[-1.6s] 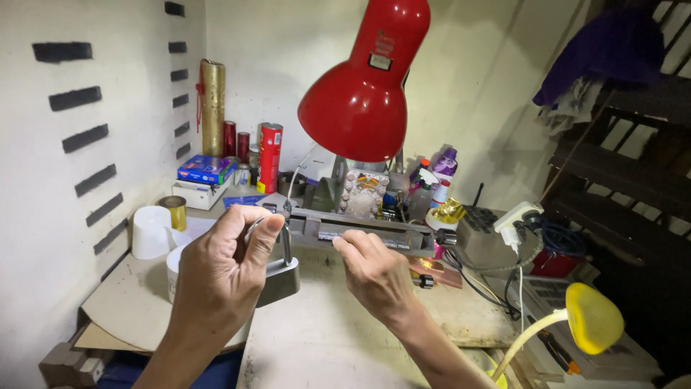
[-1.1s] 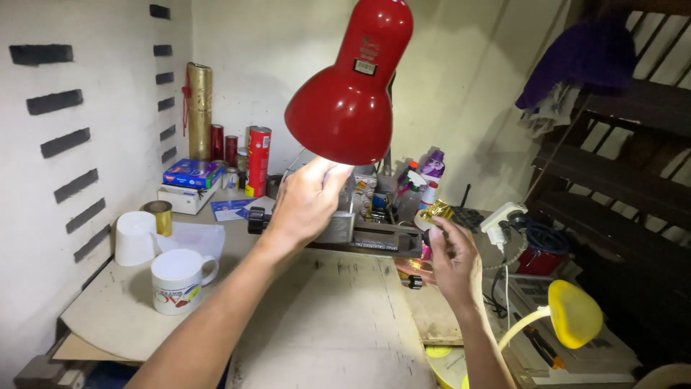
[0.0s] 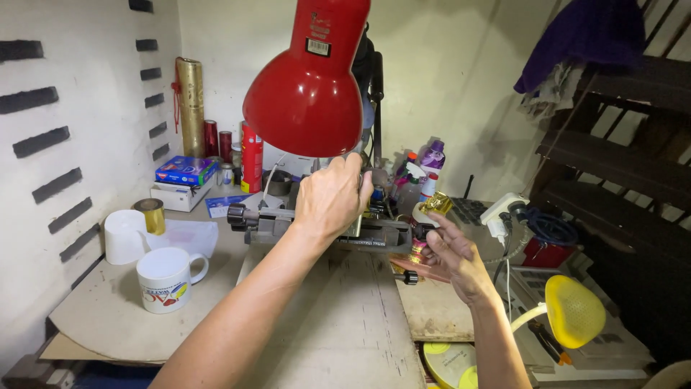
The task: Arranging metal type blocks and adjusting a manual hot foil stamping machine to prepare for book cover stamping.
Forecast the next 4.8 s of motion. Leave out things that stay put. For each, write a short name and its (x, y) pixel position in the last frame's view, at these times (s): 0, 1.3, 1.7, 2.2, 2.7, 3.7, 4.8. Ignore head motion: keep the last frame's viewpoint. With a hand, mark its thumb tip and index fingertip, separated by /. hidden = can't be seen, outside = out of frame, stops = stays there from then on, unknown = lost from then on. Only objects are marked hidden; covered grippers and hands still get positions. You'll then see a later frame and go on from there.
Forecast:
metal type holder with black knobs: (348, 236) (346, 237) (345, 238) (366, 239) (318, 233) (357, 237) (356, 238)
left hand: (369, 176)/(353, 175) (371, 179)/(352, 178) (370, 176)/(353, 178) (369, 189)/(365, 182) (365, 194)/(366, 187) (357, 174)/(350, 175) (337, 192)/(338, 181)
right hand: (430, 235)/(431, 218) (431, 228)/(421, 234) (429, 233)/(421, 221) (427, 233)/(419, 222) (432, 230)/(423, 227) (429, 227)/(419, 233) (430, 226)/(416, 228)

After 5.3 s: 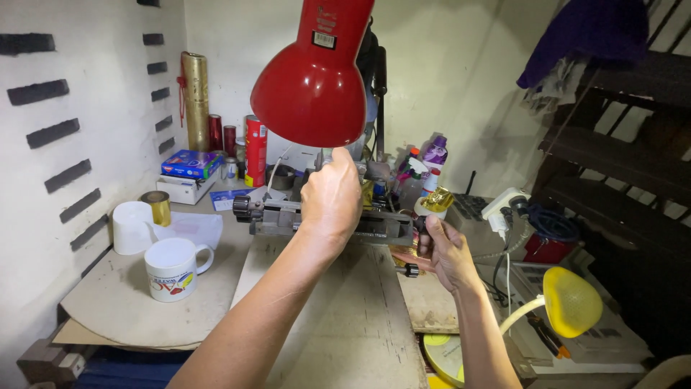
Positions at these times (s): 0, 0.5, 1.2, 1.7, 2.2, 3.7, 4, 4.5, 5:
silver padlock: hidden (317, 195) (330, 207) stops
metal type holder with black knobs: (360, 227) (339, 223) (345, 227) (347, 227) (346, 228) (330, 222) (332, 224) (336, 224) (339, 226)
left hand: (341, 182)/(342, 174) (345, 127)/(335, 134) (359, 140)/(352, 143) (360, 162)/(345, 156) (354, 161)/(346, 152) (355, 166)/(350, 143) (353, 165)/(346, 145) (351, 163)/(345, 146) (353, 164)/(343, 152)
right hand: (431, 218)/(421, 226) (430, 213)/(422, 239) (431, 216)/(421, 236) (435, 218)/(423, 220) (421, 220)/(422, 214) (323, 233)/(315, 228) (311, 233)/(302, 231) (392, 237)/(394, 229) (437, 219)/(435, 204)

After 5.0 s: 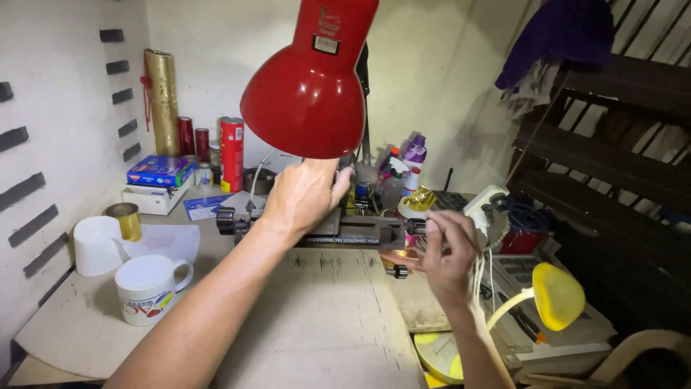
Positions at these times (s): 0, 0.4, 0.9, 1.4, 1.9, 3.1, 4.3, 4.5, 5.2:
silver padlock: (328, 221) (329, 223) (328, 223) (328, 224) (328, 224) (331, 225) (260, 263) (192, 308) (198, 319)
left hand: (349, 172)/(336, 160) (350, 173)/(334, 165) (352, 173)/(331, 173) (346, 172)/(327, 176) (350, 174)/(330, 173) (350, 175)/(330, 176) (259, 207)/(224, 231) (199, 269)/(164, 292) (205, 241)/(203, 251)
right hand: (432, 224)/(430, 209) (420, 232)/(414, 216) (418, 239)/(415, 218) (390, 256)/(370, 241) (439, 228)/(441, 207) (421, 223)/(408, 231) (422, 218)/(411, 237) (425, 220)/(413, 238) (415, 233)/(402, 239)

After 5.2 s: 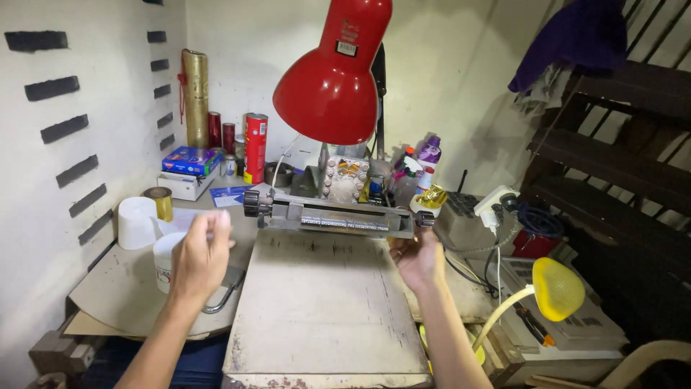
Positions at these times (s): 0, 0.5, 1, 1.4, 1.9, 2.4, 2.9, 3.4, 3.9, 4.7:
metal type holder with black knobs: (340, 218) (341, 219) (333, 234) (333, 235) (330, 230) (329, 234) stops
press lever with dark handle: (381, 70) (381, 70) hidden hidden hidden (424, 67) (434, 82) (450, 83) (448, 78) (405, 70)
left hand: (228, 216)/(225, 226) (254, 178)/(261, 201) (245, 203)/(257, 221) (249, 207)/(259, 224) (252, 207)/(263, 225) (255, 215)/(260, 232) (254, 216)/(264, 229) (252, 225)/(259, 226) (249, 216)/(255, 240) (256, 223)/(258, 235)
right hand: (420, 223)/(408, 229) (388, 232)/(389, 231) (424, 229)/(405, 218) (428, 203)/(414, 202) (425, 75)/(416, 82) (448, 30)/(435, 43) (441, 49)/(442, 65) (439, 70)/(444, 85) (430, 64)/(439, 84) (379, 87)/(378, 84)

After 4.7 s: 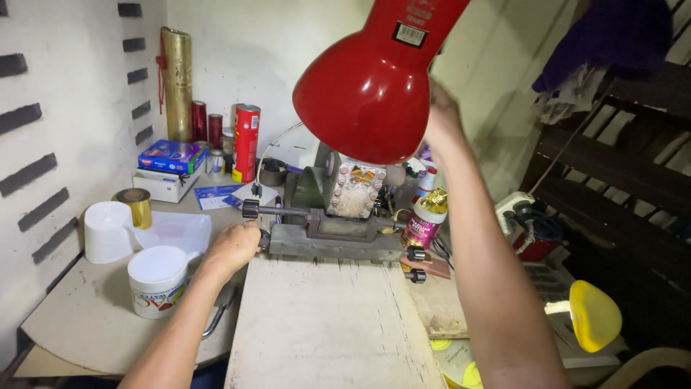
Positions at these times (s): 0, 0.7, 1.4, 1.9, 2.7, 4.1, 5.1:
silver padlock: (219, 308) (219, 308) (219, 308) (216, 304) (210, 297) hidden hidden
metal type holder with black knobs: (335, 246) (335, 250) (353, 229) (349, 230) (351, 229) (358, 230) (359, 229)
press lever with dark handle: (455, 65) (414, 57) (414, 57) (414, 57) (414, 57) (414, 57) hidden
left hand: (253, 232)/(255, 244) (244, 229)/(257, 257) (262, 189)/(257, 232) (227, 288)/(220, 297) (214, 266)/(200, 278) (335, 169)/(328, 172) (333, 163)/(326, 170)
right hand: (405, 81)/(401, 77) (403, 226)/(399, 222) (440, 213)/(428, 219) (439, 217)/(426, 222) (442, 218)/(425, 220) (447, 217)/(435, 229) (450, 224)/(439, 216)

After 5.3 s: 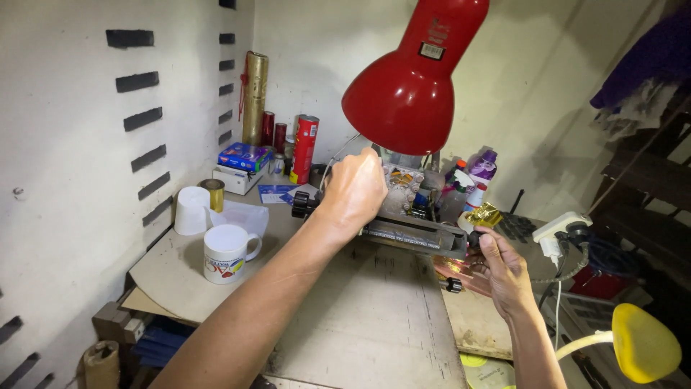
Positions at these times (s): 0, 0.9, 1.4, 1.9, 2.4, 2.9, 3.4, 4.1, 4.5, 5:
left hand: (376, 171)/(369, 175) (364, 150)/(365, 162) (354, 153)/(352, 161) (359, 173)/(357, 173) (369, 178)/(370, 174) (372, 177)/(373, 173) (375, 180)/(377, 177) (392, 186)/(395, 184) stops
right hand: (485, 236)/(476, 228) (480, 241)/(475, 228) (479, 241)/(473, 229) (480, 239)/(474, 230) (482, 237)/(473, 230) (487, 235)/(473, 234) (486, 233)/(475, 244) (485, 231)/(473, 244) (486, 238)/(473, 237) (484, 229)/(475, 246)

